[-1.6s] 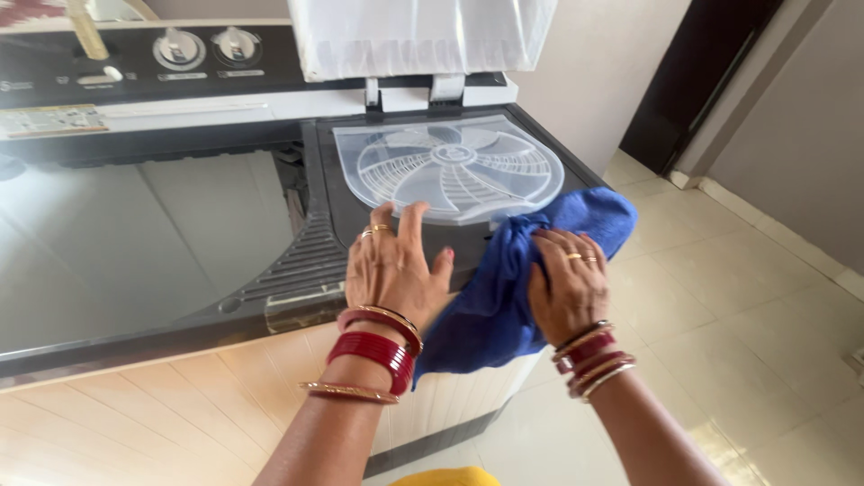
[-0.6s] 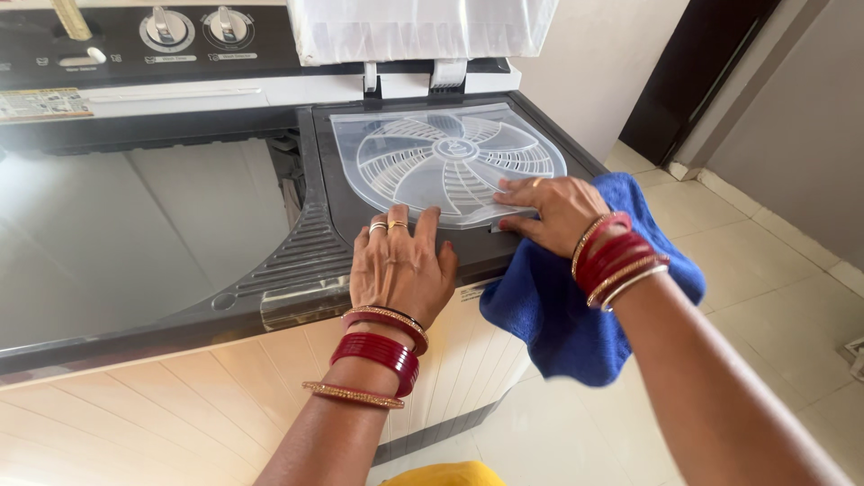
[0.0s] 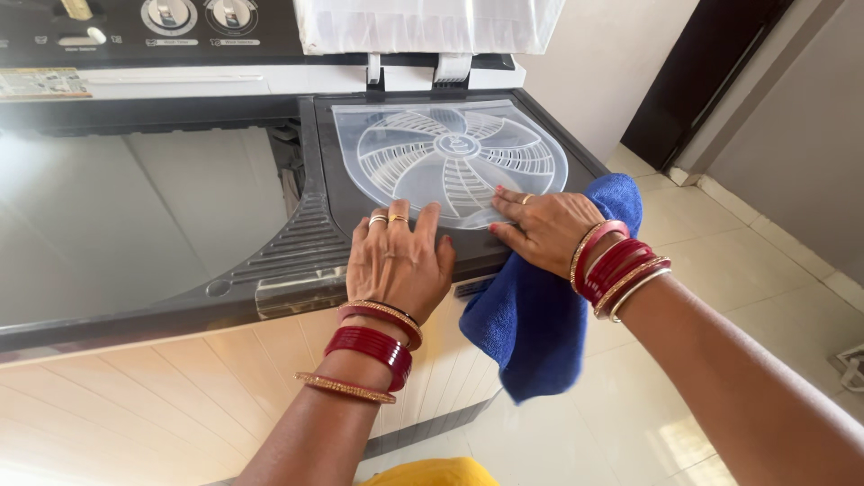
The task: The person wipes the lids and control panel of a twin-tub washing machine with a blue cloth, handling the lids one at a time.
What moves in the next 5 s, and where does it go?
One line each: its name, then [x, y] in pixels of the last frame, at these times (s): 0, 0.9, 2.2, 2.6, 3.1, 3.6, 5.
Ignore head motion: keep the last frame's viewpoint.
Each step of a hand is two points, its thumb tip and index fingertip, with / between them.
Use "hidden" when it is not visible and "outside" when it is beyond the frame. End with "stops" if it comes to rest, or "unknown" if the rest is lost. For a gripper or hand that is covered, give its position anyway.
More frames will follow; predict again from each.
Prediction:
blue cloth: [543, 294] [523, 212] [449, 144] [437, 123] [434, 117] [433, 114] [426, 114]
left hand: [442, 238]/[428, 205] [450, 235]/[424, 211] [391, 158]/[394, 156] [362, 144]/[359, 148] [366, 155]/[361, 145] [370, 164]/[363, 153] [366, 164]/[367, 149]
right hand: [496, 227]/[497, 200] outside/[566, 38] [398, 135]/[413, 107] [387, 77]/[421, 75] [379, 84]/[403, 75] [369, 81]/[429, 75] [390, 103]/[384, 84]

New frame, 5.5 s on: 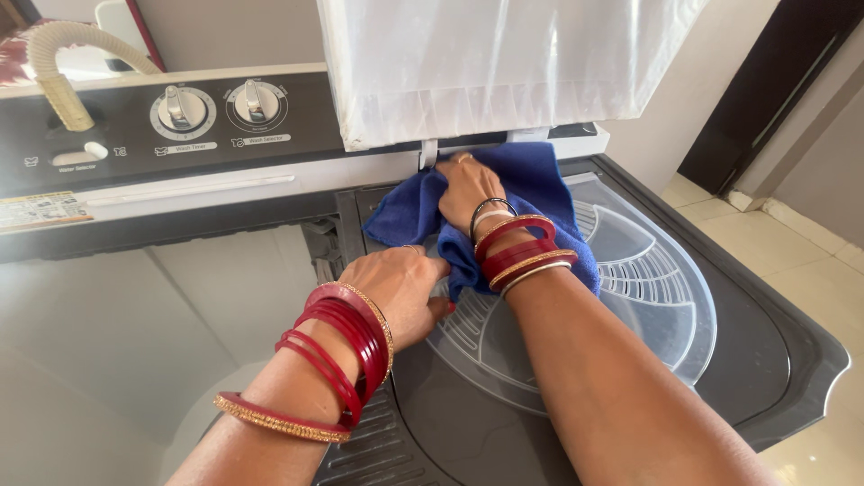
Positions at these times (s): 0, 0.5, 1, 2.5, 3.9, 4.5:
blue cloth: [489, 200] [486, 204] [486, 207] [488, 207] [426, 209] [426, 212]
left hand: [443, 305]/[439, 280] [445, 309]/[442, 277] [448, 312]/[441, 279] [450, 313]/[440, 281] [444, 319]/[416, 299] [441, 329]/[413, 309]
right hand: [456, 186]/[439, 162] [454, 180]/[438, 160] [456, 183]/[439, 158] [462, 188]/[446, 166] [388, 195]/[381, 169] [353, 231]/[378, 156]

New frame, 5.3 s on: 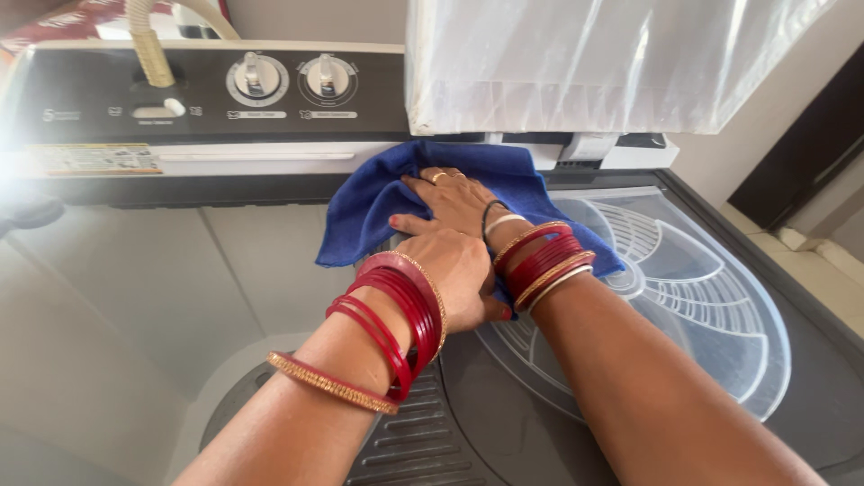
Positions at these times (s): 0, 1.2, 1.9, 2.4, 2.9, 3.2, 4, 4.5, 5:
blue cloth: [459, 205] [457, 203] [472, 201] [473, 192] [474, 189] [479, 189] [480, 192] [479, 200] [475, 190]
left hand: [504, 315]/[474, 300] [478, 303]/[454, 292] [485, 301]/[459, 281] [492, 302]/[466, 288] [497, 304]/[484, 296] [492, 300]/[465, 288] stops
right hand: [394, 225]/[403, 177] [393, 206]/[420, 184] [409, 202]/[456, 135] [436, 196]/[458, 154] [446, 202]/[449, 169] [445, 195]/[466, 158] [440, 198]/[461, 157] [443, 201]/[435, 182] [451, 193]/[447, 169]

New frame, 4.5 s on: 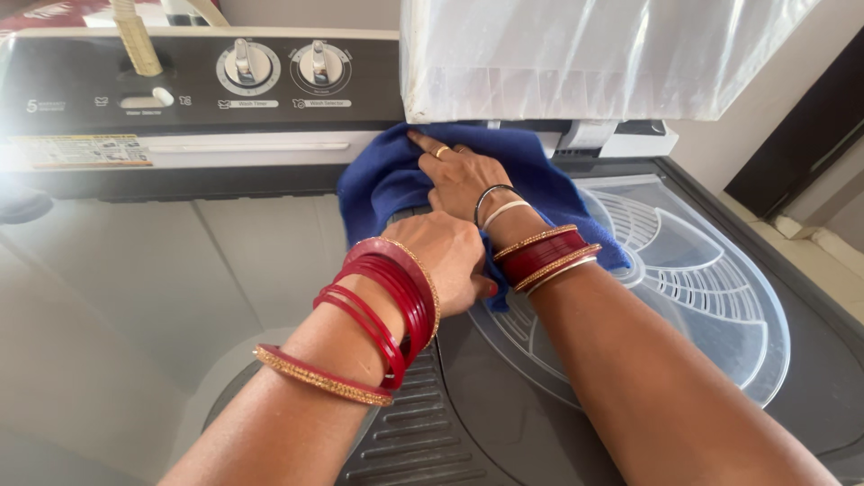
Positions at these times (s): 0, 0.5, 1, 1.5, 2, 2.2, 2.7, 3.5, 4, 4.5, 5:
blue cloth: [473, 192] [468, 182] [483, 205] [553, 331] [566, 240] [548, 199] [542, 202] [514, 207] [551, 203] [608, 194] [621, 196]
left hand: [487, 292]/[456, 282] [486, 290]/[456, 279] [466, 234]/[461, 214] [554, 345]/[494, 320] [509, 285]/[491, 220] [508, 278]/[497, 211] [491, 283]/[489, 243] [501, 250]/[480, 199] [506, 249]/[479, 212] [504, 266]/[481, 232] [499, 277]/[483, 230]
right hand: [436, 193]/[427, 174] [444, 184]/[440, 161] [431, 207]/[422, 178] [506, 367]/[482, 339] [492, 244]/[530, 182] [489, 177]/[541, 133] [481, 156]/[522, 118] [478, 215]/[466, 202] [511, 177]/[569, 156] [580, 170]/[622, 128] [600, 159]/[650, 123]

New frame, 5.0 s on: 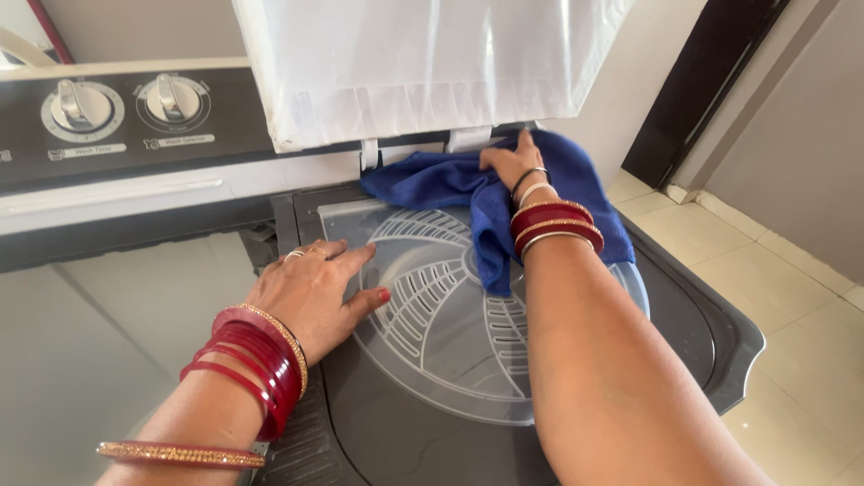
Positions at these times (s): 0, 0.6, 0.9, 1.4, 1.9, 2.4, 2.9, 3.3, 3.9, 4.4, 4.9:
blue cloth: [510, 193] [508, 196] [519, 194] [500, 195] [507, 195] [490, 204] [494, 201] [491, 209] [471, 227] [526, 203] [501, 217]
left hand: [385, 293]/[368, 247] [390, 298]/[376, 249] [395, 302]/[385, 249] [388, 302]/[380, 252] [393, 300]/[380, 252] [397, 306]/[386, 258] [395, 302]/[386, 256] [394, 302]/[386, 259] [375, 299]/[363, 256] [384, 295]/[372, 260] [390, 301]/[383, 254]
right hand: [484, 161]/[524, 123] [489, 157]/[533, 129] [502, 162]/[552, 122] [502, 143]/[511, 124] [492, 175]/[527, 125] [504, 150]/[495, 132] [515, 142]/[534, 132] [464, 179]/[496, 143] [454, 194]/[493, 159] [498, 171]/[539, 152] [503, 170]/[495, 156]

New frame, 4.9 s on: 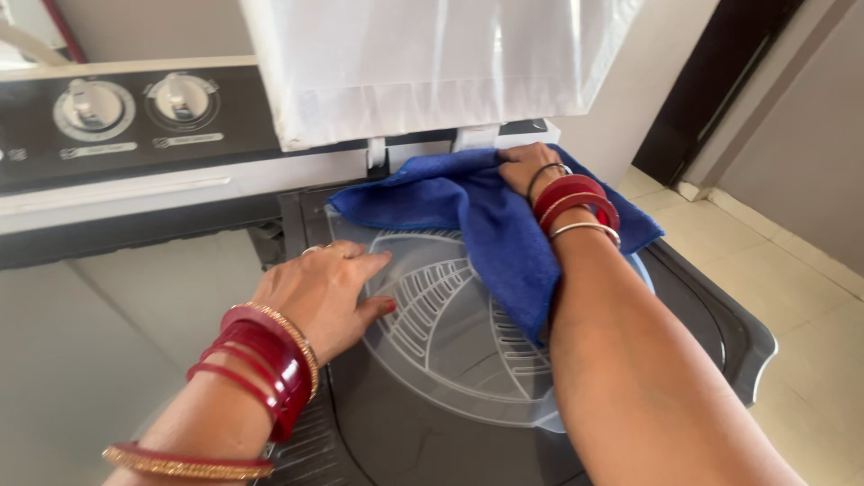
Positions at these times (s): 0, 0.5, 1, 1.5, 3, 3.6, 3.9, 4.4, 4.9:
blue cloth: [502, 216] [505, 205] [488, 215] [502, 201] [456, 466] [440, 454] [440, 455] outside outside
left hand: [392, 303]/[385, 255] [391, 304]/[388, 253] [393, 307]/[386, 257] [396, 309]/[393, 262] outside/[396, 432] [480, 472]/[399, 383] outside/[397, 447] outside outside
right hand: [504, 169]/[497, 154] [504, 159]/[539, 131] [486, 167]/[499, 158] [474, 158]/[527, 134] [389, 475]/[383, 367] [398, 411]/[403, 322] [391, 432]/[401, 336] outside outside

